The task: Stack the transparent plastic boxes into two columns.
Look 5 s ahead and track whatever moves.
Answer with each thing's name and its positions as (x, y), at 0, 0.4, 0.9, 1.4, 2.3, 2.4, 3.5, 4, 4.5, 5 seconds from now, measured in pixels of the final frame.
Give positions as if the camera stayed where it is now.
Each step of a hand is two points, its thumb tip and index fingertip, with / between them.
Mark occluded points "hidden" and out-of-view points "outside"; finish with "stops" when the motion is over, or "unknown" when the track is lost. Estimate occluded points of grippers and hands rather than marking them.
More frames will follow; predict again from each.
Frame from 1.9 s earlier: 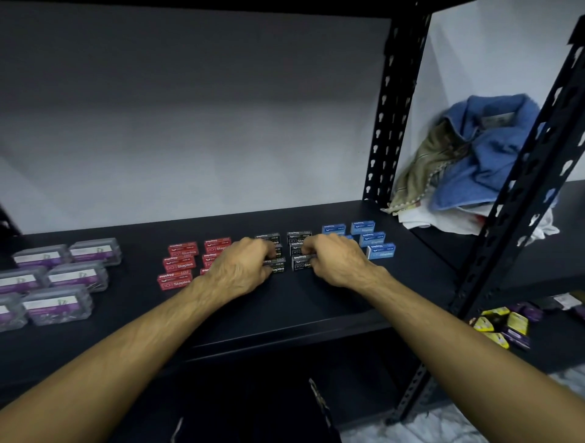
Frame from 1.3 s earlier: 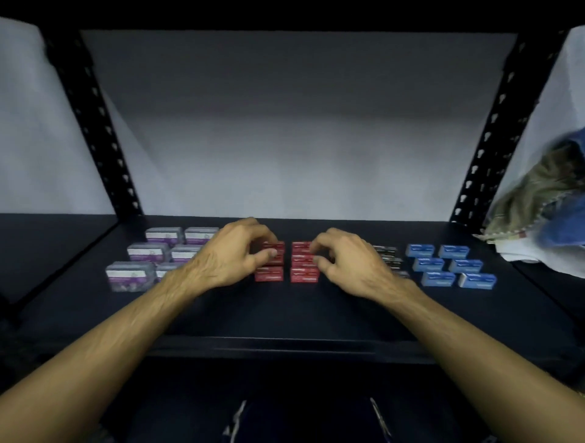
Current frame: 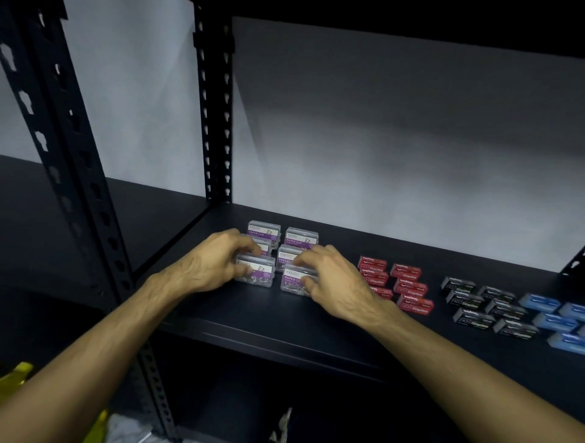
transparent plastic box: (290, 256) (290, 256) (293, 255) (294, 256) (298, 259) (298, 260) (303, 260) stops
transparent plastic box: (264, 231) (264, 231) (264, 231) (264, 231) (264, 231) (264, 231) (264, 231) (269, 235) (271, 242) (270, 245)
transparent plastic box: (302, 238) (302, 238) (302, 238) (302, 238) (302, 238) (302, 238) (302, 238) (298, 241) (300, 248) (299, 250)
left hand: (252, 268)/(258, 253) (257, 269)/(265, 255) (259, 244)/(257, 232) (262, 233)/(265, 238) (273, 267)/(274, 242) (267, 277)/(272, 247) (269, 213)/(268, 205) (271, 220)/(276, 224) (274, 229)/(279, 234) (272, 233)/(279, 237)
right hand: (300, 274)/(293, 255) (296, 272)/(290, 255) (298, 255)/(295, 243) (297, 239)/(287, 240) (288, 285)/(289, 243) (293, 287)/(289, 245) (295, 233)/(300, 220) (304, 226)/(294, 225) (307, 237)/(296, 235) (308, 241)/(295, 239)

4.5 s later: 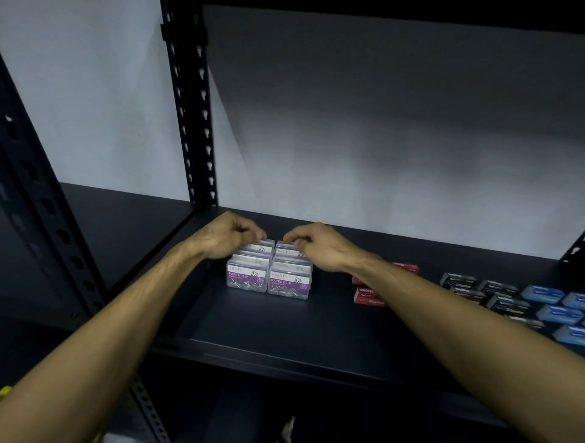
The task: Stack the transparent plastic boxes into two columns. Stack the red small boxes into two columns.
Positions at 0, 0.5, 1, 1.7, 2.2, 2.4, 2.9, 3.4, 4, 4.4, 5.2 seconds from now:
small red box: (415, 308) (415, 308) (415, 308) (414, 307) (404, 309) (398, 310) (394, 309) (398, 310) (398, 310) (398, 310) (393, 309)
left hand: (261, 233)/(267, 238) (259, 237)/(266, 241) (275, 217)/(276, 211) (382, 299)/(383, 286) (374, 305)/(375, 300) (373, 305)/(373, 299) (379, 306)/(376, 292) (380, 269)/(380, 268) (372, 275)/(375, 274) (374, 288)/(378, 285) (375, 310)/(377, 288)
right hand: (297, 239)/(285, 237) (298, 245)/(284, 242) (327, 234)/(315, 229) (417, 304)/(401, 293) (412, 306)/(394, 295) (403, 306)/(386, 294) (397, 305)/(389, 292) (417, 276)/(406, 273) (413, 279)/(400, 274) (401, 290)/(389, 283) (395, 320)/(385, 290)

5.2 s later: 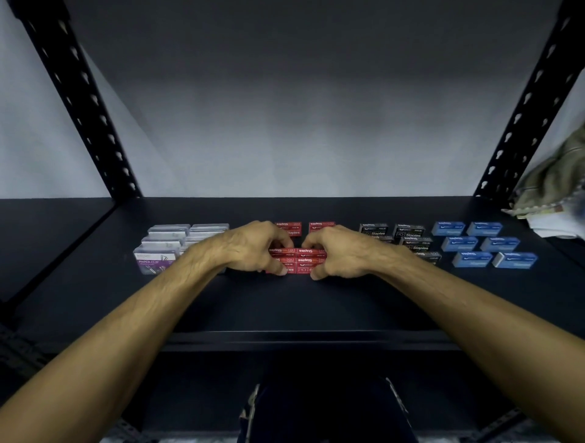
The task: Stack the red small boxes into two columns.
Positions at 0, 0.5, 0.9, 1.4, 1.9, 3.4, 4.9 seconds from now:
small red box: (289, 228) (289, 228) (289, 228) (289, 228) (289, 228) (280, 243) (278, 247)
small red box: (321, 226) (321, 226) (321, 226) (321, 226) (321, 226) (311, 241) (301, 246)
left hand: (288, 271)/(293, 250) (290, 268)/(293, 253) (288, 267)/(292, 251) (289, 267)/(292, 250) (288, 207)/(288, 206) (288, 237)/(293, 238) (276, 268)/(285, 248)
right hand: (308, 276)/(301, 250) (306, 269)/(299, 255) (306, 269)/(299, 253) (307, 267)/(299, 253) (317, 218)/(319, 204) (313, 238)/(304, 238) (302, 268)/(292, 246)

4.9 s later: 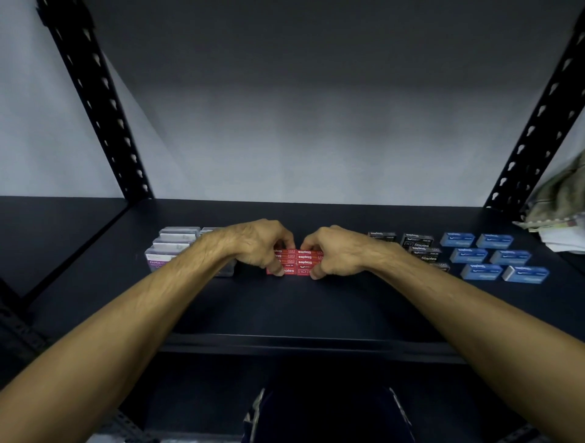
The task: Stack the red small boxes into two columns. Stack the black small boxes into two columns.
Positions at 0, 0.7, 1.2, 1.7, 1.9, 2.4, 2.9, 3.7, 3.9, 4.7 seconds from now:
small black box: (387, 269) (387, 269) (399, 268) (389, 270) (384, 269) (385, 270) (378, 269) (378, 269) (378, 269) (384, 271)
small black box: (441, 267) (441, 267) (436, 271) (419, 272) (411, 272) (404, 271) (408, 271) (408, 271) (408, 271) (401, 273)
small black box: (391, 251) (391, 251) (391, 251) (391, 251) (391, 251) (391, 251) (391, 251) (378, 255) (376, 258) (382, 259)
small black box: (425, 253) (425, 253) (425, 253) (425, 253) (425, 253) (425, 253) (425, 253) (414, 256) (409, 259) (412, 261)
left hand: (283, 273)/(293, 253) (340, 229)/(325, 218) (399, 267)/(400, 258) (385, 270)/(388, 263) (381, 270)/(386, 263) (383, 270)/(386, 263) (383, 227)/(382, 229) (385, 247)/(384, 249) (382, 252)/(384, 256) (387, 276)/(387, 256)
right hand: (308, 274)/(299, 252) (344, 247)/(341, 221) (432, 270)/(419, 257) (421, 268)/(408, 263) (413, 268)/(401, 262) (409, 268)/(398, 262) (436, 238)/(422, 236) (417, 246)/(401, 244) (411, 250)/(395, 249) (409, 281)/(394, 257)

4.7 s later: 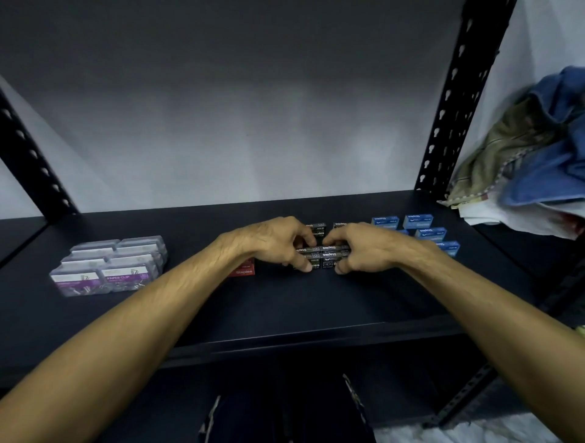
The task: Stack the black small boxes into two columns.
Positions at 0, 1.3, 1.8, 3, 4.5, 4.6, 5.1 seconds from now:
small black box: (316, 228) (316, 228) (316, 228) (307, 239) (305, 247) stops
small black box: (339, 226) (339, 226) (339, 226) (338, 236) (330, 244) stops
left hand: (312, 267)/(316, 248) (309, 268)/(311, 254) (309, 211)/(310, 212) (305, 238)/(309, 237) (307, 268)/(312, 250) stops
right hand: (334, 270)/(321, 248) (330, 265)/(317, 249) (349, 215)/(341, 203) (344, 228)/(329, 231) (331, 272)/(320, 252) (332, 269)/(320, 251) (330, 267)/(319, 252)

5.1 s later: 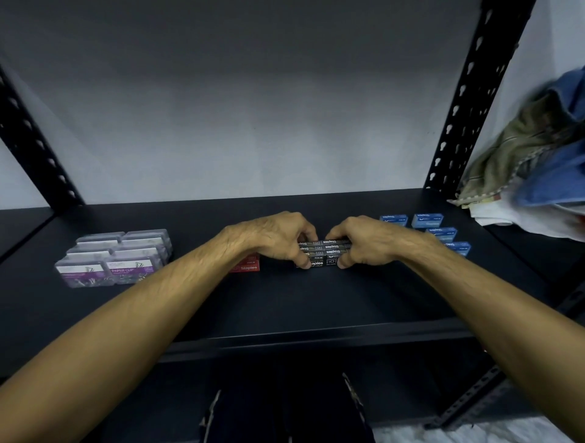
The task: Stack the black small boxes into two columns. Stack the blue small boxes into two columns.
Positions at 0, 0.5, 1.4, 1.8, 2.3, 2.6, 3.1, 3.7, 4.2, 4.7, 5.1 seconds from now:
small black box: (316, 261) (317, 262) (304, 256) (299, 254) (299, 254) (299, 254) hidden hidden hidden hidden hidden
small black box: (333, 260) (333, 260) (352, 258) stops
small blue box: (460, 248) (460, 248) (460, 248) (451, 250) (438, 252) (435, 251) (438, 251) (438, 251) (438, 251) (429, 252) (428, 251)
small blue box: (442, 234) (442, 234) (442, 234) (442, 234) (442, 234) (442, 234) (442, 234) (437, 236) (432, 240) stops
left hand: (311, 264)/(317, 248) (311, 265)/(316, 248) (421, 238)/(417, 231) (414, 248)/(412, 242) (411, 250)/(411, 245) (410, 249)/(410, 245) (410, 217)/(404, 219) (407, 229)/(406, 231) (406, 237)/(409, 240) (420, 255)/(414, 243) (413, 255)/(412, 245)
right hand: (336, 265)/(325, 250) (336, 265)/(325, 248) (465, 240)/(444, 228) (457, 248)/(442, 241) (443, 248)/(429, 242) (440, 246)/(427, 240) (460, 219)/(447, 213) (445, 225)/(430, 226) (435, 229)/(418, 232) (438, 257)/(417, 235) (432, 254)/(417, 240)

